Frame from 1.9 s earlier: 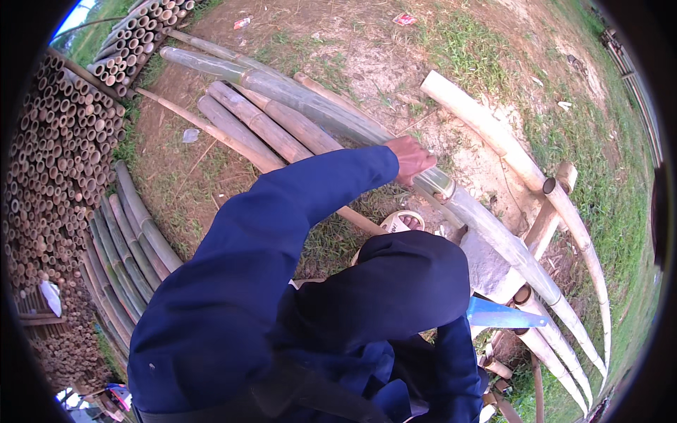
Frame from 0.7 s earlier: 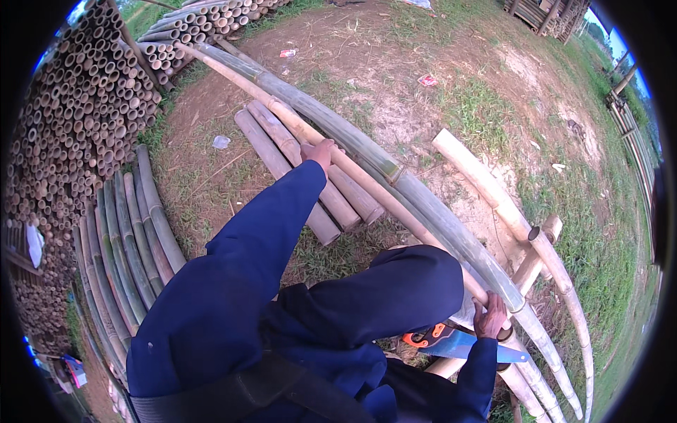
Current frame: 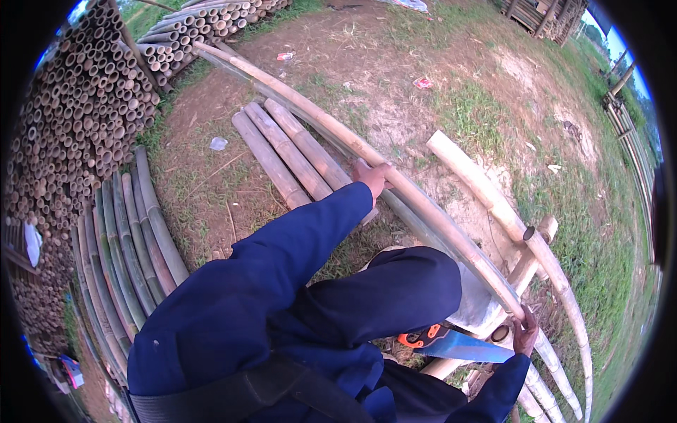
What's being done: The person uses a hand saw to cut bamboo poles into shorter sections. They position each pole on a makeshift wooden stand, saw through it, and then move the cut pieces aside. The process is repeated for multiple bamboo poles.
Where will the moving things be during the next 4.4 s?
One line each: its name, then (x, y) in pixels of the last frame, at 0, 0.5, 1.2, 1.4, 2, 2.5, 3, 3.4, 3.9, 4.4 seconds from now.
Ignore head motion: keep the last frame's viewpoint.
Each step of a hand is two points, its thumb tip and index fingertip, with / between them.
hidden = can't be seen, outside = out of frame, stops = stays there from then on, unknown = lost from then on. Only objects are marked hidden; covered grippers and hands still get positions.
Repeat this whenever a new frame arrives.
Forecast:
hand saw with orange handle: (453, 344) (453, 344) (453, 344) (453, 344) (457, 344) (449, 346) (461, 346) (477, 396) (481, 339) (494, 342)
long thin tan bamboo strip: (360, 148) (409, 181) (432, 207) (445, 222) (428, 210) (431, 223) (434, 223) (438, 224) (431, 214) (397, 167)
left hand: (389, 163)/(378, 162) (402, 166)/(392, 164) (467, 273)/(490, 248) (472, 279)/(496, 261) (464, 272)/(481, 259) (414, 227)/(437, 214) (416, 212)/(429, 204) (419, 212)/(430, 204) (409, 212)/(435, 204) (419, 215)/(442, 206)
right hand: (513, 322)/(523, 308) (514, 311)/(524, 295) (503, 297)/(510, 286) (501, 297)/(509, 287) (399, 316)/(408, 318) (400, 322)/(409, 327) (415, 327)/(427, 332) (444, 389)/(445, 393) (446, 376)/(451, 376) (456, 383)/(451, 382)

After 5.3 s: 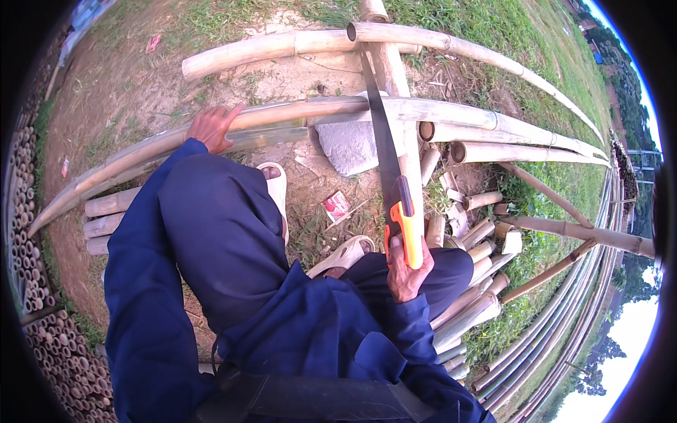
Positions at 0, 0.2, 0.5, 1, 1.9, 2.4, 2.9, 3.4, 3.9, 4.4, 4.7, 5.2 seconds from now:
hand saw with orange handle: (389, 169) (386, 162) (380, 141) (381, 173) (378, 116) (379, 136) (379, 123) (375, 137) (380, 174) (377, 132) (378, 156) (384, 192)
long thin tan bamboo strip: (238, 121) (242, 119) (246, 118) (245, 116) (282, 148) stops
thick green bamboo pole: (249, 139) (249, 139) (249, 139) (249, 139) (206, 131) (209, 127) (215, 124) (207, 125) stops
left hand: (228, 140)/(242, 104) (224, 142)/(239, 104) (225, 140)/(238, 103) (223, 140)/(237, 103) (268, 134)/(268, 98) (265, 131)/(262, 105) (267, 129)/(264, 100) (264, 131)/(263, 101) (260, 127)/(259, 99) (267, 126)/(264, 96) (261, 128)/(260, 102) (266, 128)/(261, 105)
right hand: (393, 235)/(398, 227) (387, 235)/(390, 225) (382, 206)/(383, 208) (380, 244)/(381, 246) (378, 174)/(377, 172) (377, 198)/(377, 195) (375, 175)/(375, 183) (373, 200)/(375, 209) (380, 248)/(382, 239) (375, 198)/(381, 190) (380, 225)/(382, 217) (384, 262)/(389, 246)

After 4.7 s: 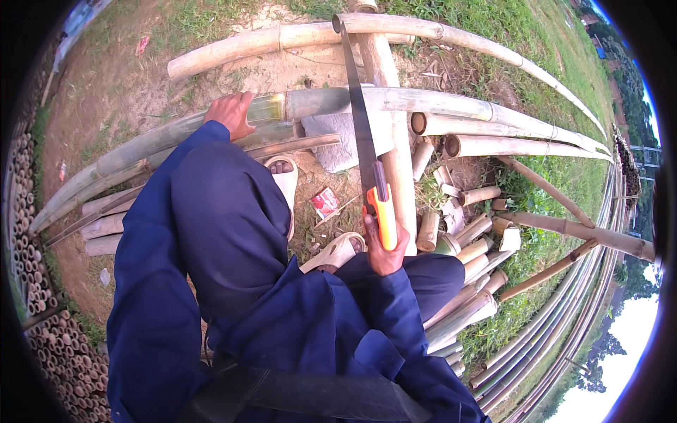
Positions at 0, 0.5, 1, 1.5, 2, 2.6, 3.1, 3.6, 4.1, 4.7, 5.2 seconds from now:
hand saw with orange handle: (367, 153) (372, 189) (373, 181) (364, 158) (362, 141) (373, 197) (366, 173) (371, 165) (357, 134) (372, 197) (371, 199)
right hand: (367, 225)/(369, 217) (369, 264)/(375, 247) (373, 258)/(377, 247) (366, 229)/(368, 223) (369, 206)/(371, 207) (375, 269)/(379, 259) (372, 246)/(373, 239) (383, 226)/(382, 226) (361, 202)/(364, 201) (378, 272)/(384, 253) (379, 276)/(382, 262)

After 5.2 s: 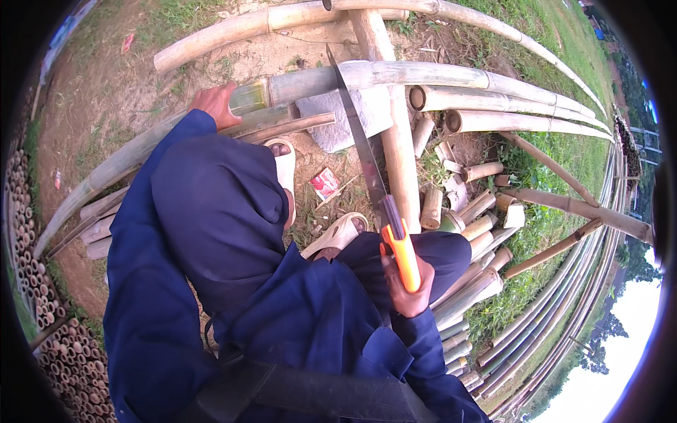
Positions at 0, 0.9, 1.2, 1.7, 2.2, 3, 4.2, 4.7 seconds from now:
hand saw with orange handle: (371, 178) (363, 137) (372, 184) (365, 155) (360, 117) (361, 117) (363, 145) (348, 104)
right hand: (384, 257)/(387, 243) (370, 201)/(373, 201) (384, 266)/(391, 245) (375, 228)/(377, 224) (369, 182)/(372, 185) (370, 179)/(372, 185) (368, 209)/(373, 208) (355, 170)/(363, 170)

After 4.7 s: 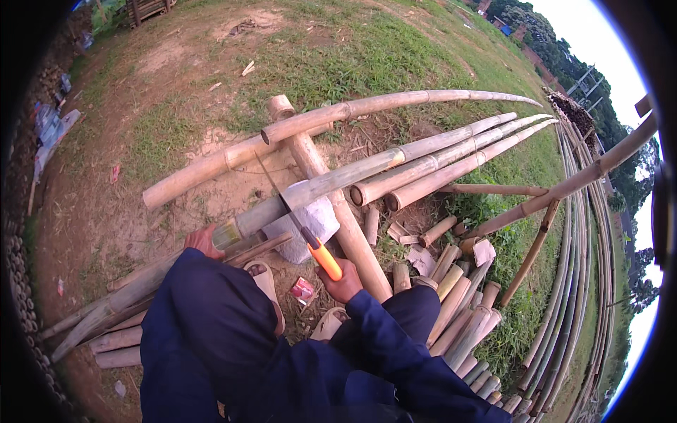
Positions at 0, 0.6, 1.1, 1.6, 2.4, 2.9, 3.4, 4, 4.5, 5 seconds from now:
hand saw with orange handle: (298, 222) (317, 258) (330, 281) (319, 257) (315, 248) (300, 221) (315, 255) (310, 239) (300, 235) (352, 242)
thick green bamboo pole: (178, 262) (177, 260) (175, 261) (174, 257) (175, 257) (177, 252) (176, 257) (177, 255) (174, 257) (171, 251)
left hand: (222, 253)/(212, 227) (221, 254)/(213, 227) (219, 254)/(211, 225) (220, 254)/(212, 226) (222, 255)/(215, 228) (222, 250)/(216, 224) (221, 252)/(214, 226) (223, 252)/(215, 223) (218, 253)/(211, 227) (214, 238)/(207, 216)
right hand: (317, 271)/(325, 270) (340, 311)/(343, 308) (351, 331)/(350, 317) (342, 313)/(343, 309) (339, 303)/(340, 299) (319, 269)/(323, 270) (337, 308)/(338, 302) (331, 290)/(334, 289) (327, 291)/(331, 292) (369, 316)/(371, 302)

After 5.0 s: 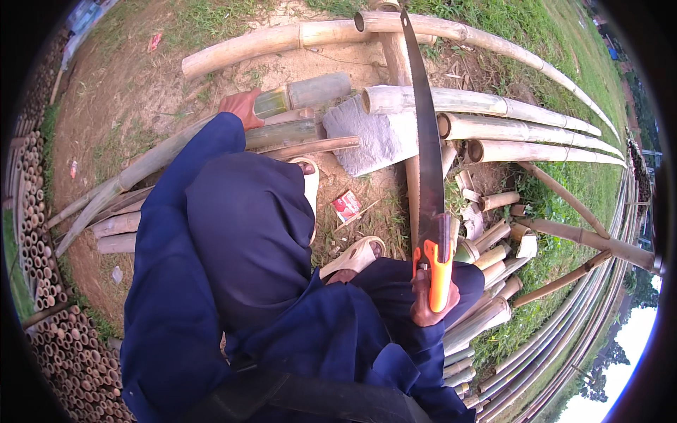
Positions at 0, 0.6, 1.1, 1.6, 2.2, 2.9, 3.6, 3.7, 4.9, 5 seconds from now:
hand saw with orange handle: (431, 180) (516, 257) (469, 210) (474, 199) (459, 214) (429, 242) stops
thick green bamboo pole: (201, 129) (221, 115) (185, 137) (180, 146) (182, 139) (134, 181) (152, 181) (150, 179) (170, 118) (170, 118)
left hand: (258, 121)/(256, 94) (263, 124)/(254, 96) (233, 121)/(219, 98) (237, 119)/(223, 100) (239, 126)/(230, 99) (197, 156)/(163, 138) (106, 200)/(124, 187) (103, 197)/(121, 183) (265, 274)/(203, 208) (280, 274)/(208, 204)
right hand: (419, 272)/(426, 256) (487, 328)/(489, 323) (409, 287)/(418, 280) (424, 277)/(427, 264) (422, 140)/(418, 123) (312, 114)/(291, 76) (463, 131)/(460, 91) (463, 128)/(461, 88) (379, 143)/(370, 96) (411, 185)/(411, 142)

